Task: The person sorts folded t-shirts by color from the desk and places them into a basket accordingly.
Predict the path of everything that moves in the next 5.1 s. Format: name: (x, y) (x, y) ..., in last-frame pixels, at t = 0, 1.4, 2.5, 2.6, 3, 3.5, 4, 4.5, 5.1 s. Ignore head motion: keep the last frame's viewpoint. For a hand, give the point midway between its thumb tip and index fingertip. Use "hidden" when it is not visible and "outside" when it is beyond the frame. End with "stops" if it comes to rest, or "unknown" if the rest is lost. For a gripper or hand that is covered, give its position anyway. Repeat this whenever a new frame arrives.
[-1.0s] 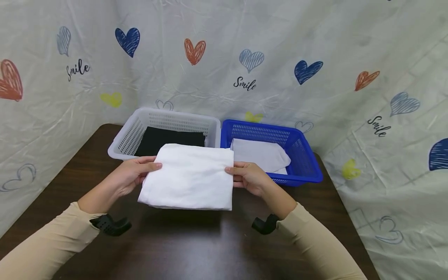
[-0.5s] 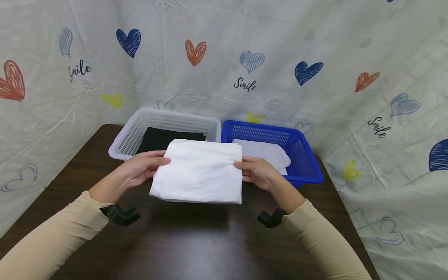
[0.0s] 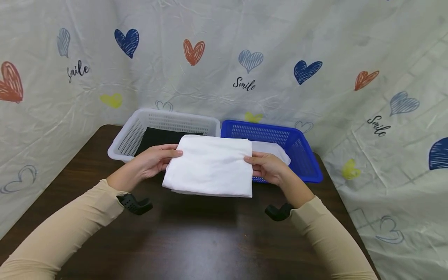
folded white t-shirt: (211, 166) (246, 149) (259, 144) (260, 144) (263, 144) (267, 145) (266, 148) (267, 151) (267, 155)
left hand: (187, 150) (225, 134) (240, 129) (241, 129) (244, 130) (249, 131) (249, 135) (252, 141) (252, 147)
right hand: (250, 156) (282, 141) (293, 137) (293, 136) (296, 135) (298, 136) (295, 138) (297, 143) (296, 148)

